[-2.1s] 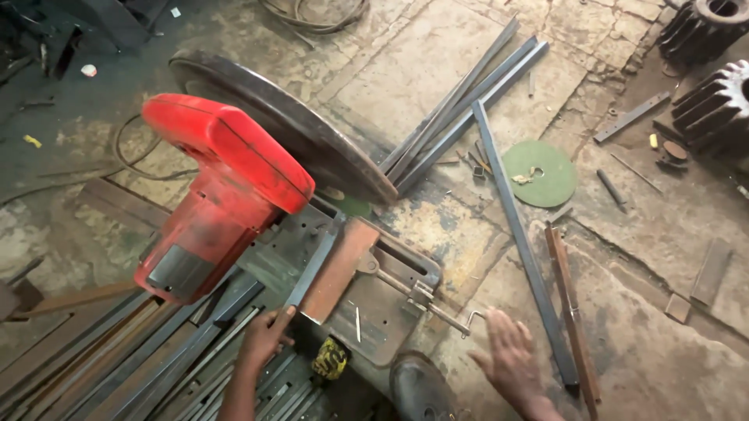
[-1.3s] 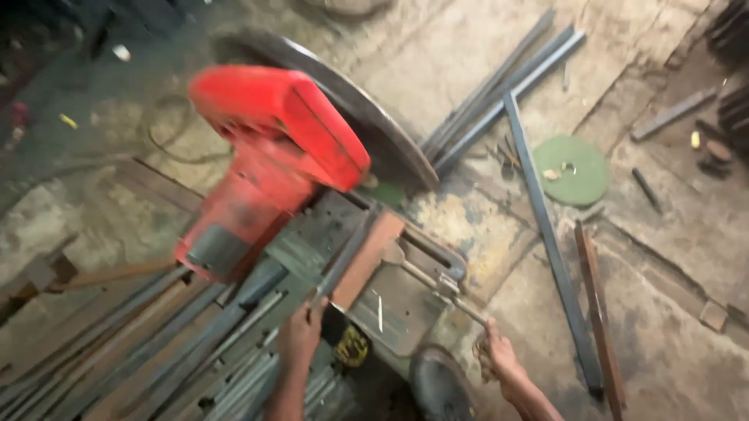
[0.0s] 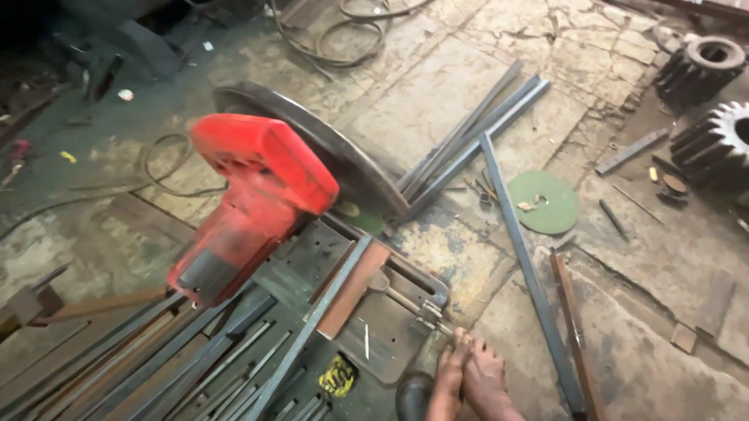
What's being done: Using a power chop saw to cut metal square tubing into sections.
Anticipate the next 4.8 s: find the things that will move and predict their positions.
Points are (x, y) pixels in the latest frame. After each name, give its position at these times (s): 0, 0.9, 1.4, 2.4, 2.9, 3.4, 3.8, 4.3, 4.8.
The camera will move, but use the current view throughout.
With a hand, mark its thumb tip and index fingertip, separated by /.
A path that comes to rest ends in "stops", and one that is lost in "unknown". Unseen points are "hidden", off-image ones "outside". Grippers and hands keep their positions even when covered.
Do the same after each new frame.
red chop saw: (269, 193) (269, 193) (269, 193) (269, 193) (269, 193) (251, 221) (222, 199) (230, 213) (289, 246)
metal vise screw with crank handle: (456, 337) (455, 340) (455, 340) (476, 328) (465, 327) stops
gray square metal tube: (307, 331) (307, 331) (307, 331) (307, 331) (307, 331) (307, 331) (298, 333) (292, 336) (281, 346)
left hand: (464, 340)/(462, 336) (470, 337)/(468, 333) (448, 337)/(465, 327) (451, 383)/(438, 366) unknown
right hand: (469, 364)/(465, 333) (461, 375)/(457, 355) (459, 352)/(464, 341) (474, 345)/(484, 339) (412, 287)/(425, 282) (267, 142)/(262, 110) (245, 161)/(259, 104) (243, 190)/(279, 137) (341, 246)/(361, 248)

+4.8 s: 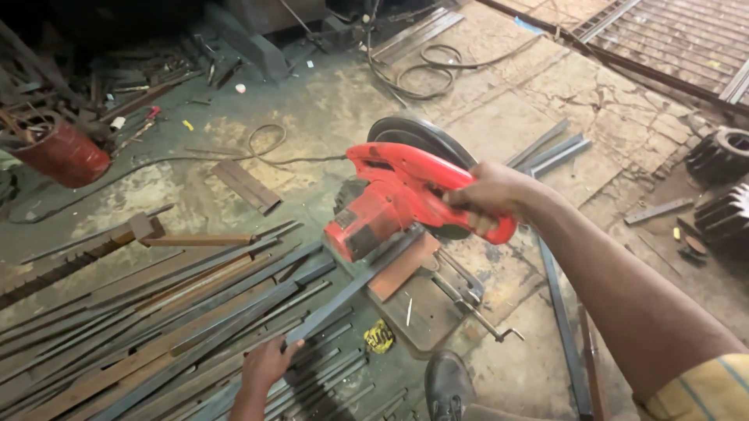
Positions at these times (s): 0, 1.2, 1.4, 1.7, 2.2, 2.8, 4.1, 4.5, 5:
red chop saw: (404, 196) (413, 205) (416, 203) (419, 204) (421, 204) (422, 205) (380, 150) (380, 150) (362, 148)
gray square metal tube: (310, 324) (304, 329) (302, 328) (305, 329) (301, 332) (302, 330) (351, 204) (365, 298) (304, 316)
left hand: (301, 341)/(283, 341) (303, 346)/(281, 344) (302, 348)/(282, 336) (301, 350)/(287, 344) (301, 347)/(281, 349) (303, 346)/(280, 352) (341, 262)/(327, 222) (316, 344)/(302, 343) (279, 341)/(262, 354)
right hand: (447, 200)/(456, 207) (464, 233)/(471, 233) (466, 238)/(472, 232) (470, 240)/(473, 233) (471, 243)/(475, 235) (464, 243)/(472, 235) (323, 270)/(327, 266) (386, 280)/(381, 282) (357, 107)/(360, 64)

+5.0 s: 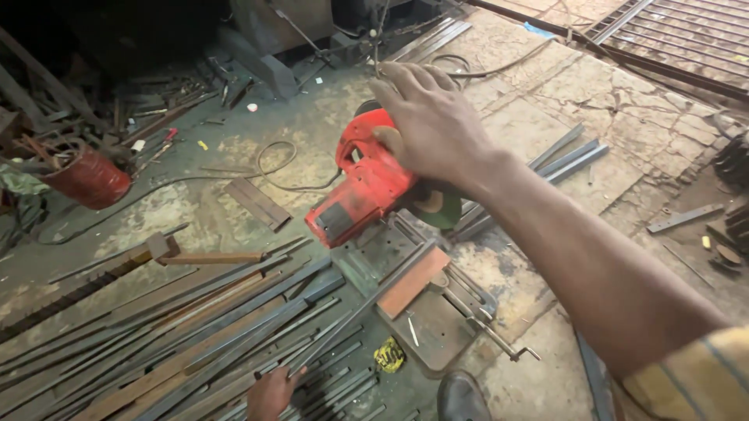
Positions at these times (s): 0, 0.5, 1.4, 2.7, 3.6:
red chop saw: (384, 175) (385, 179) (411, 215) (418, 225) (426, 228)
gray square metal tube: (328, 337) (328, 336) (310, 346) (308, 347) (319, 344)
left hand: (304, 368)/(286, 381) (305, 367)/(289, 380) (305, 366)/(288, 377) (290, 376)/(283, 367) (294, 374)/(287, 368)
right hand: (378, 138)/(380, 94) (406, 144)/(413, 117) (461, 242)/(470, 243) (477, 264)/(481, 253) (481, 268)/(480, 253)

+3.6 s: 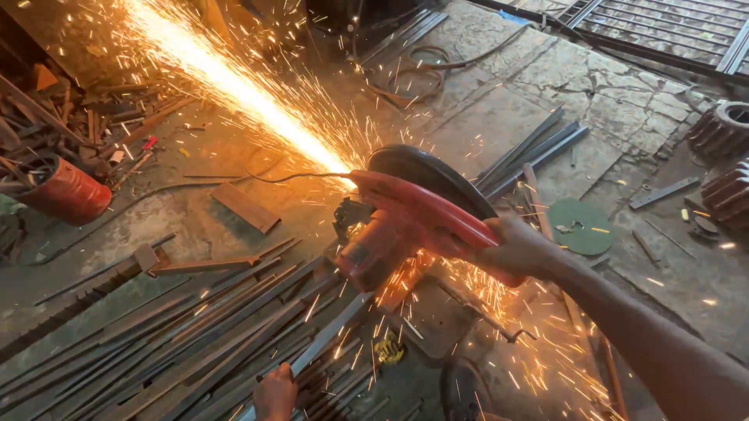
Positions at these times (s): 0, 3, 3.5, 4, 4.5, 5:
red chop saw: (415, 222) (380, 170) (380, 170) (380, 170) (364, 174) (368, 170)
gray square metal tube: (316, 347) (628, 272) stops
gray square metal tube: (569, 304) hidden hidden (395, 338) (328, 327) (330, 323)

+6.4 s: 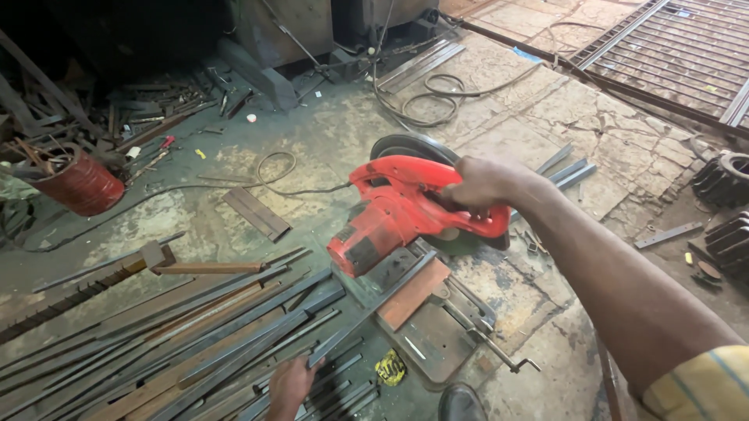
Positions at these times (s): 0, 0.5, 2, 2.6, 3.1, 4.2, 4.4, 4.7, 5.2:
red chop saw: (407, 205) (419, 230) (429, 237) (430, 240) (428, 237) (389, 186) (389, 186) (389, 186) (379, 185)
gray square metal tube: (330, 345) (329, 349) (321, 356) (325, 353) (323, 350) (341, 278) (361, 314) (346, 332) (333, 334)
left hand: (322, 359)/(307, 367) (322, 362)/(309, 368) (308, 370)/(305, 364) (308, 368)/(305, 367) (312, 365)/(304, 365) (326, 326)/(315, 303) (338, 364)/(319, 319) (327, 363)/(306, 362) (322, 354)/(303, 369)
right hand: (445, 194)/(466, 199) (472, 251)/(479, 258) (494, 278)/(487, 269) (494, 284)/(483, 270) (490, 279)/(486, 272) (317, 327)/(318, 315) (340, 319)/(344, 310) (339, 324)/(347, 334) (400, 147)/(398, 121)

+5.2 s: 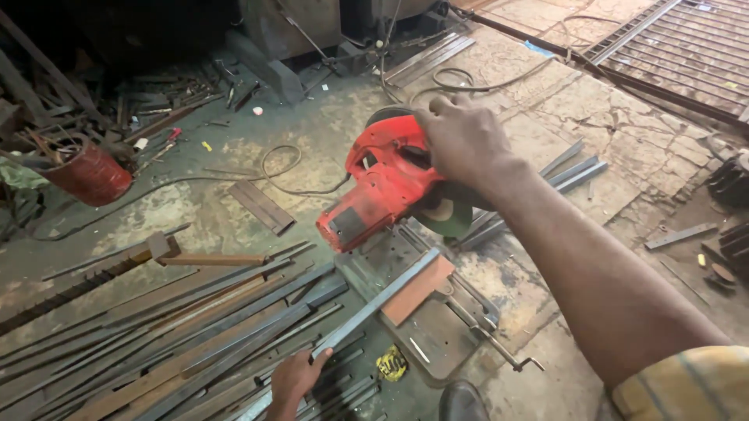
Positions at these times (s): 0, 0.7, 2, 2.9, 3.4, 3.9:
red chop saw: (392, 179) (392, 186) (412, 206) (428, 229) stops
left hand: (330, 350)/(311, 365) (333, 347)/(315, 360) (332, 344)/(313, 350) (335, 349)/(314, 362) (336, 361)/(315, 364) (334, 356)/(315, 356)
right hand: (418, 139)/(417, 112) (431, 158)/(426, 122) (464, 203)/(480, 192) (482, 256)/(486, 261) (484, 262)/(487, 261) (493, 265)/(497, 251)

